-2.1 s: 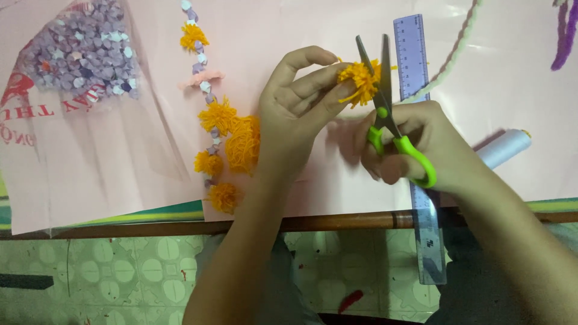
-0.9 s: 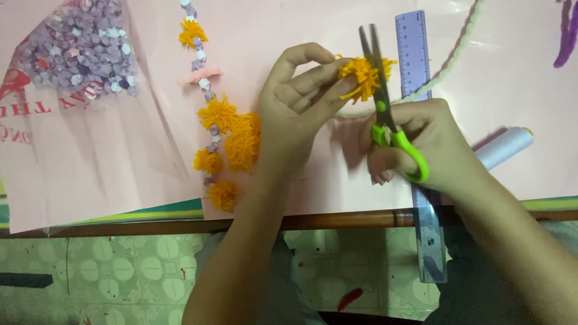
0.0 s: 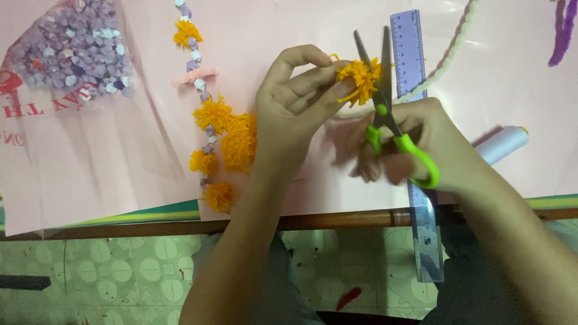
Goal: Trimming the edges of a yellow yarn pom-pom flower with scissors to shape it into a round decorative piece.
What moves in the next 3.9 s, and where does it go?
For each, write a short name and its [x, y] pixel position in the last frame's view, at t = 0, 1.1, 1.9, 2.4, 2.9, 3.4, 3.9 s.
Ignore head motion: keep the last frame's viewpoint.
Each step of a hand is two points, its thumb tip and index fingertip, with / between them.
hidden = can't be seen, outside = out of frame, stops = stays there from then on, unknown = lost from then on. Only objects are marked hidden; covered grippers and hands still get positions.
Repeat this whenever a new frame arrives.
yellow yarn pom-pom: [359, 81] [351, 78] [355, 78] [344, 65] [369, 89] [374, 84] [369, 84]
green-handled scissors: [383, 113] [375, 113] [381, 110] [404, 94] [458, 63] [466, 71] [477, 50]
left hand: [346, 94]/[324, 62] [335, 94]/[317, 65] [340, 97]/[321, 68] [323, 91]/[303, 60] [350, 113]/[342, 67] [354, 92]/[358, 93] [358, 98]/[359, 91]
right hand: [368, 165]/[367, 163] [362, 169]/[362, 163] [377, 165]/[370, 161] [396, 153]/[363, 125] [382, 101]/[400, 66] [388, 90]/[419, 60] [401, 81]/[408, 65]

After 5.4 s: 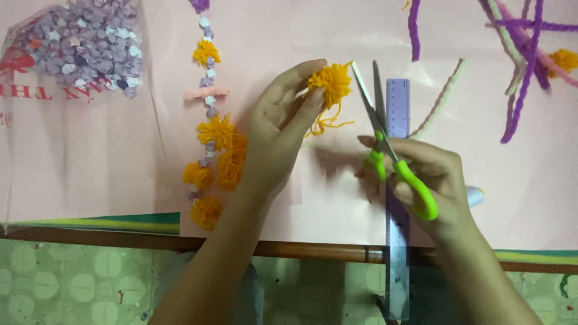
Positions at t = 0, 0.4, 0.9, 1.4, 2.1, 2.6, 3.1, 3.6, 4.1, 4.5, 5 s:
yellow yarn pom-pom: [331, 83] [323, 82] [327, 85] [328, 85] [330, 91] [330, 95] [333, 99] [333, 100] [333, 99] [329, 94] [330, 99]
green-handled scissors: [380, 138] [373, 152] [375, 148] [372, 146] [358, 152] stops
left hand: [318, 102]/[310, 67] [310, 101]/[308, 64] [311, 101]/[319, 64] [314, 104]/[319, 68] [310, 106]/[319, 77] [311, 113]/[318, 83] [315, 116]/[322, 87] [318, 114]/[326, 86] [317, 114]/[325, 83] [313, 111]/[324, 78] [316, 112]/[327, 84]
right hand: [383, 174]/[370, 126] [384, 187]/[363, 140] [398, 196]/[365, 154] [396, 195]/[364, 151] [363, 202]/[348, 151] [361, 200]/[348, 155] [369, 207]/[349, 159] [364, 202]/[348, 165] [382, 209]/[342, 168] [394, 207]/[351, 167] [387, 204]/[351, 170]

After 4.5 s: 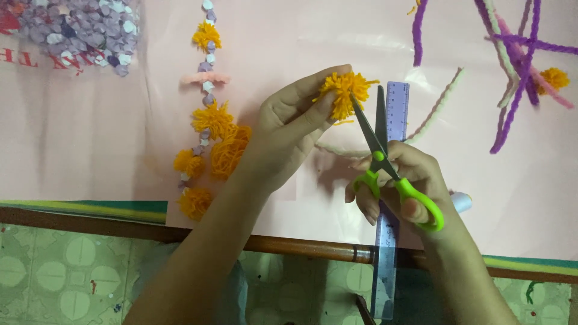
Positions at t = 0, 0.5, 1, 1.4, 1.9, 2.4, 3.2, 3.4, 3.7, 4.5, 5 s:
yellow yarn pom-pom: [345, 92] [344, 97] [344, 100] [344, 99] [346, 102] [345, 104] [350, 109] [350, 112] [354, 115] [368, 126] [369, 129]
green-handled scissors: [379, 158] [376, 156] [365, 157] [364, 154] [368, 158] [365, 158] [371, 159] [370, 164] [372, 159] [435, 102] [443, 110]
left hand: [327, 107]/[341, 74] [330, 109]/[342, 81] [333, 111]/[343, 79] [333, 109]/[343, 78] [335, 114]/[346, 82] [334, 115]/[346, 83] [339, 120]/[350, 87] [339, 122]/[352, 91] [341, 125]/[353, 95] [349, 145]/[364, 98] [355, 149]/[369, 100]
right hand: [414, 210]/[360, 168] [404, 207]/[360, 171] [370, 214]/[355, 166] [364, 204]/[357, 164] [392, 215]/[358, 173] [379, 215]/[361, 173] [371, 206]/[365, 178] [374, 216]/[362, 181] [363, 208]/[362, 180] [379, 145]/[411, 107] [380, 144]/[409, 113]

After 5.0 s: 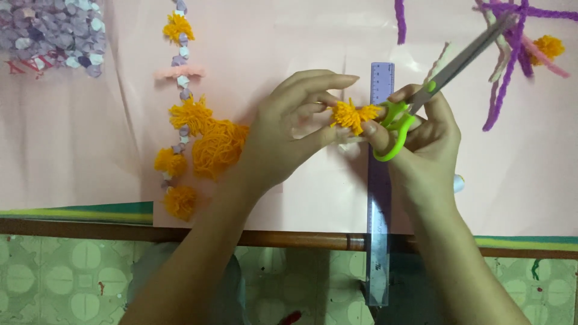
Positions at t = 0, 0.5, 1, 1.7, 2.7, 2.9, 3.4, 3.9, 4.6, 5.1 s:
yellow yarn pom-pom: [353, 116] [356, 114] [356, 113] [353, 107] [352, 114] [355, 117] [356, 110] [366, 109] [362, 106] [326, 82]
green-handled scissors: [430, 88] [434, 86] [435, 87] [430, 92] [421, 103] [428, 95] [420, 84] [428, 90] [424, 87] [393, 94]
left hand: [340, 138]/[349, 85] [340, 138]/[350, 90] [347, 133]/[351, 94] [352, 127]/[338, 115] [329, 108]/[336, 124] [334, 105]/[342, 121] [340, 116]/[339, 126] [339, 118]/[340, 119] [351, 131]/[346, 116] [322, 105]/[314, 100]
right hand: [367, 130]/[395, 95] [371, 127]/[403, 89] [372, 127]/[405, 89] [367, 124]/[403, 92] [361, 135]/[386, 100] [368, 125]/[389, 98] [370, 116]/[381, 97] [369, 125]/[390, 95] [364, 127]/[383, 96] [393, 134]/[353, 115]

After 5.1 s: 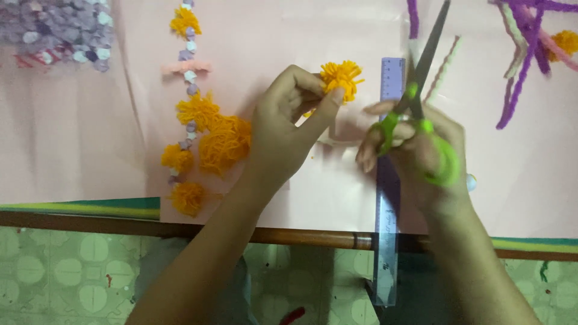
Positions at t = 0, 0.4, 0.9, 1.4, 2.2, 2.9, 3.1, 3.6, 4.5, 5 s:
yellow yarn pom-pom: [340, 79] [327, 64] [331, 62] [333, 59] [313, 49] [324, 54] [328, 57] [327, 64] [328, 68] [333, 63]
green-handled scissors: [412, 93] [370, 127] [368, 126] [359, 122] [368, 125] [356, 131] [360, 130] [367, 131] [370, 133] [372, 129]
left hand: [336, 103]/[327, 98] [328, 88]/[320, 46] [330, 89]/[323, 51] [333, 91]/[321, 49] [318, 88]/[301, 42] [316, 80]/[317, 40] [318, 80]/[321, 44] [309, 80]/[318, 63] [313, 84]/[319, 57] [321, 86]/[322, 51]
right hand: [412, 135]/[368, 114] [391, 162]/[346, 148] [389, 160]/[345, 148] [354, 173]/[332, 132] [370, 173]/[338, 136] [356, 172]/[331, 139] [369, 172]/[329, 143] [387, 166]/[332, 146] [395, 166]/[335, 147] [386, 170]/[340, 140]

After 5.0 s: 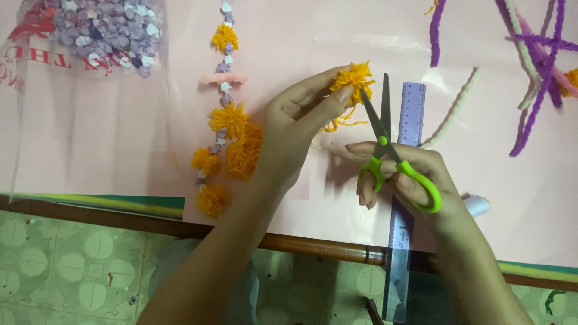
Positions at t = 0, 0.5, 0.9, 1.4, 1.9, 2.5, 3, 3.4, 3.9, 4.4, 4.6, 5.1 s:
yellow yarn pom-pom: [353, 82] [354, 82] [355, 75] [359, 91] [393, 118] [340, 86] [347, 108] [364, 110] [380, 109] [386, 111] [385, 116] [382, 119]
green-handled scissors: [384, 143] [395, 146] [394, 144] [423, 110] [454, 115] [424, 94] [395, 110] stops
left hand: [341, 100]/[343, 71] [341, 96]/[348, 67] [340, 101]/[343, 68] [348, 111]/[344, 69] [367, 124]/[373, 78] [329, 83]/[337, 66] [341, 103]/[344, 74] [360, 116]/[362, 90] [367, 116]/[364, 91] [366, 130]/[368, 102] [362, 133]/[371, 112] [363, 133]/[370, 115]
right hand: [396, 178]/[353, 151] [408, 184]/[363, 152] [408, 183]/[365, 154] [386, 150]/[395, 115] [392, 138]/[424, 107] [405, 128]/[453, 88] [413, 119]/[416, 112] [384, 126]/[408, 93] [382, 131]/[392, 110] [388, 135]/[406, 96] [390, 132]/[398, 110] [395, 129]/[396, 114]

